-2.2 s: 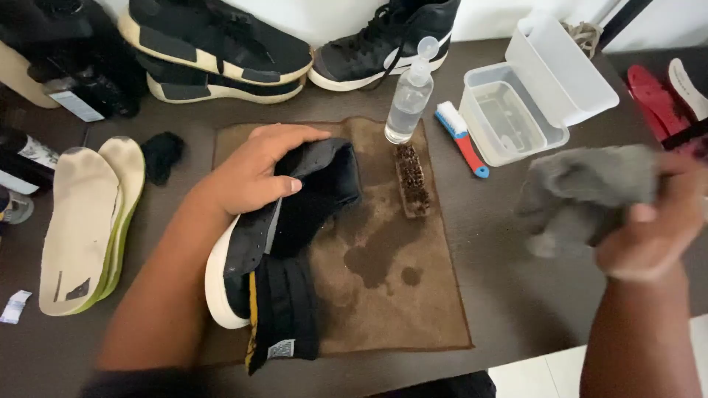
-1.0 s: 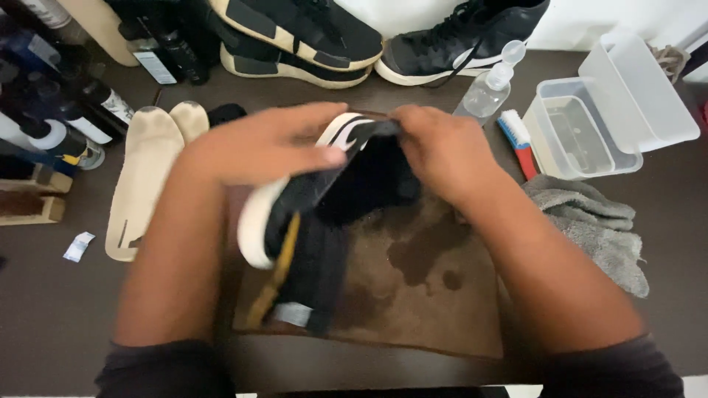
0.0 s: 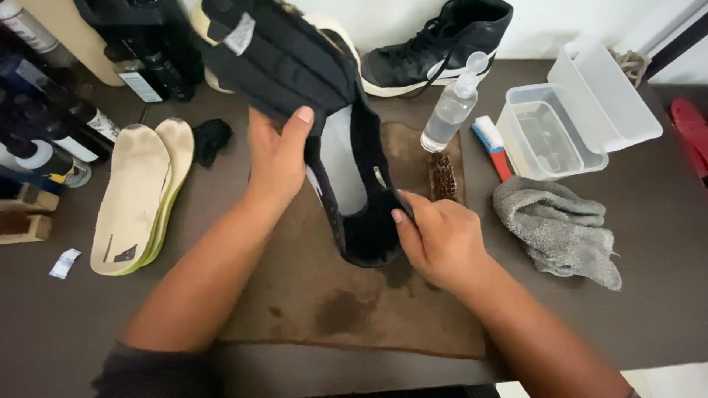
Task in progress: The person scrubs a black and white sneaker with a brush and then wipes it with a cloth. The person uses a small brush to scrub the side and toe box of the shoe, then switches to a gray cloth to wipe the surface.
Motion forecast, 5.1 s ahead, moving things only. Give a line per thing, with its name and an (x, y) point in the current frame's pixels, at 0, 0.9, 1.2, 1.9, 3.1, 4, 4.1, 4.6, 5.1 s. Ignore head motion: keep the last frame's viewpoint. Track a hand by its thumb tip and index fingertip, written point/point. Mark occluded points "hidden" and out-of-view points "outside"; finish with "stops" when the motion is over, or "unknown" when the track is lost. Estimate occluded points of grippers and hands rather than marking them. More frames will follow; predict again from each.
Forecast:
black high-top sneaker with white swoosh and yellow-edged tongue: (326, 133) (382, 136) (424, 162) (374, 148) (396, 191) (387, 186) (386, 185) (326, 176) (323, 172)
wooden shoe brush with brown bristles: (444, 179) (444, 179) (444, 179) (444, 179) (448, 237) (450, 228) (449, 228) (387, 190) (417, 204)
left hand: (304, 114)/(279, 75) (391, 125)/(379, 113) (436, 163)/(438, 127) (399, 103)/(386, 81) (431, 165)/(432, 141) (318, 248)/(350, 186) (304, 244)/(337, 186) (274, 223)/(285, 194) (299, 248)/(319, 237)
right hand: (397, 215)/(401, 199) (444, 212)/(455, 181) (474, 217)/(507, 166) (441, 212)/(469, 176) (446, 248)/(449, 193) (436, 225)/(455, 175) (435, 224)/(454, 175) (374, 173)/(378, 128) (419, 170)/(419, 175)

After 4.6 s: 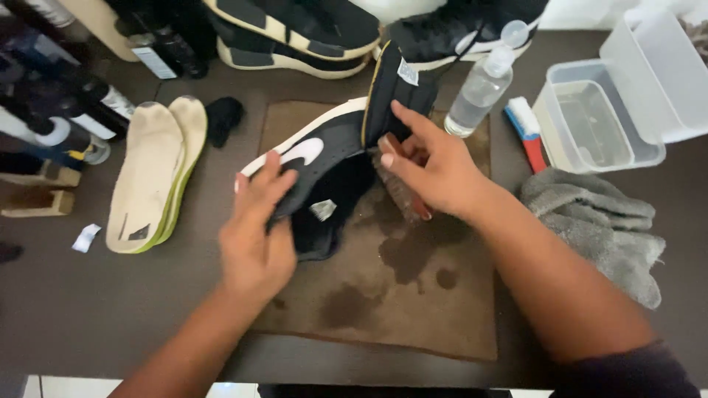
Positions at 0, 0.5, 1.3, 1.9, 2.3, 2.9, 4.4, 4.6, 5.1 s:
black high-top sneaker with white swoosh and yellow-edged tongue: (337, 160) (334, 155) (346, 160) (346, 153) (344, 150) (334, 152) (344, 149) stops
wooden shoe brush with brown bristles: (402, 179) (433, 196) (668, 91) (626, 89) (614, 95) (609, 97) (618, 97) (626, 95) (700, 49)
left hand: (280, 208)/(291, 178) (308, 234)/(328, 224) (316, 231)/(354, 199) (332, 243)/(362, 212) (323, 238)/(357, 217) (338, 217)/(332, 185) (337, 237)/(362, 213) (339, 238)/(362, 213) (335, 220)/(368, 211)
right hand: (390, 157)/(398, 108) (441, 155)/(440, 161) (682, 80)/(647, 82) (602, 116)/(616, 89) (594, 122)/(600, 102) (586, 125)/(592, 106) (590, 123)/(605, 99) (604, 114)/(625, 86) (639, 90)/(704, 60)

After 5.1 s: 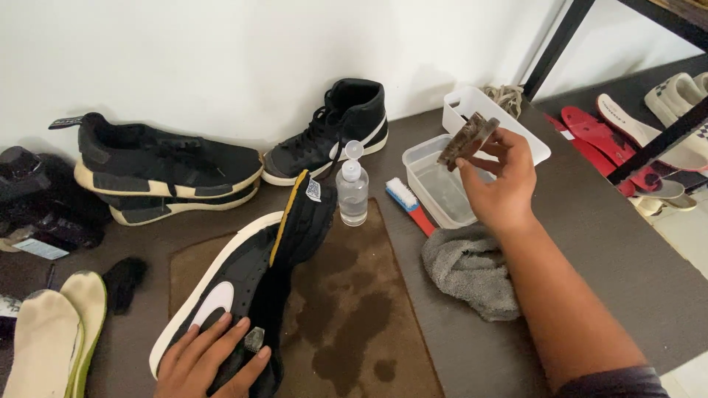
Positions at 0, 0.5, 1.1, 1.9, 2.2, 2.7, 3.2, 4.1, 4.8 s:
wooden shoe brush with brown bristles: (468, 142) (464, 148) (462, 150) stops
left hand: (243, 364)/(274, 342) (240, 368)/(268, 348) (246, 377)/(269, 346) (243, 365)/(270, 345) (252, 366)/(273, 341) (258, 364)/(269, 332) (258, 355)/(251, 319) (255, 350)/(267, 341) (253, 357)/(273, 339)

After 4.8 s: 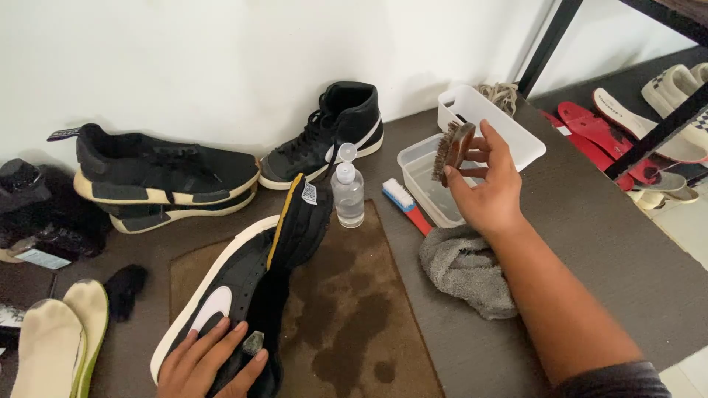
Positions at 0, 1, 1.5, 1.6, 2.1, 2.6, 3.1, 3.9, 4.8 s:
black high-top sneaker with white swoosh and yellow-edged tongue: (239, 289) (238, 289) (238, 289) (238, 289) (237, 289) (238, 289) (238, 290) (235, 291) (231, 301)
wooden shoe brush with brown bristles: (454, 153) (456, 150) (456, 147) (461, 141) (474, 133) (452, 149) (471, 139) (463, 144) (390, 232)
left hand: (251, 361)/(270, 343) (259, 360)/(272, 339) (261, 375)/(273, 341) (256, 366)/(272, 338) (234, 377)/(271, 350) (265, 395)/(273, 350) (259, 394)/(272, 351) (251, 393)/(271, 351) (230, 388)/(257, 342)
right hand: (452, 169)/(487, 123) (453, 167)/(498, 121) (457, 163)/(493, 118) (462, 157)/(495, 115) (475, 151)/(512, 115) (455, 167)/(464, 124) (471, 154)/(509, 121) (466, 160)/(477, 121) (403, 258)/(432, 200)

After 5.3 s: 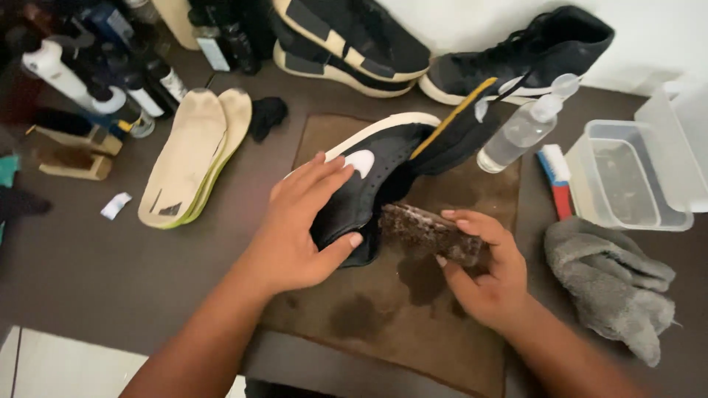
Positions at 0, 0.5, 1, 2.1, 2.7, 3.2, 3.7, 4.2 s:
black high-top sneaker with white swoosh and yellow-edged tongue: (374, 171) (374, 182) (375, 173) (381, 185) (380, 186) stops
wooden shoe brush with brown bristles: (431, 233) (408, 230) (390, 237) (396, 223) (389, 239) (367, 276) (379, 262) (363, 295)
left hand: (356, 238)/(350, 172) (359, 277)/(361, 177) (357, 243)/(351, 163) (369, 273)/(355, 175) (368, 272)/(353, 176) (366, 264)/(349, 174) (371, 267)/(347, 174) (370, 268)/(347, 175)
right hand: (445, 257)/(461, 227) (420, 244)/(415, 227) (408, 264)/(386, 232) (397, 240)/(396, 212) (391, 257)/(386, 242) (355, 298)/(371, 285) (379, 283)/(382, 258) (356, 319)/(360, 284)

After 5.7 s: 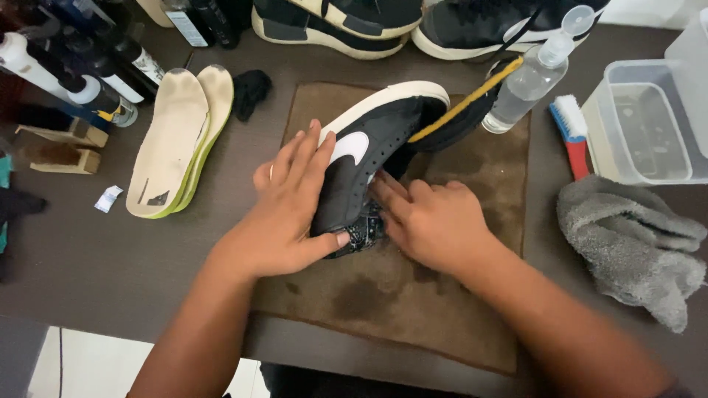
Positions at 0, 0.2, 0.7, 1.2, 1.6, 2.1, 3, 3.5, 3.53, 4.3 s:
wooden shoe brush with brown bristles: (382, 190) (360, 244) (396, 187) (370, 247) (385, 208) (373, 235) (386, 181) (361, 257) (364, 249) (386, 199)
left hand: (351, 236)/(331, 139) (352, 241)/(332, 143) (352, 249)/(335, 147) (353, 250)/(335, 149) (353, 252)/(340, 152) (353, 246)/(340, 149) (348, 235)/(334, 146) (352, 244)/(336, 150) stops
right hand: (386, 214)/(376, 180) (359, 261)/(376, 257) (400, 220)/(394, 173) (366, 266)/(372, 246) (382, 218)/(394, 195) (363, 253)/(383, 249) (392, 207)/(381, 174) (355, 281)/(351, 248) (366, 264)/(359, 232) (386, 228)/(386, 181)

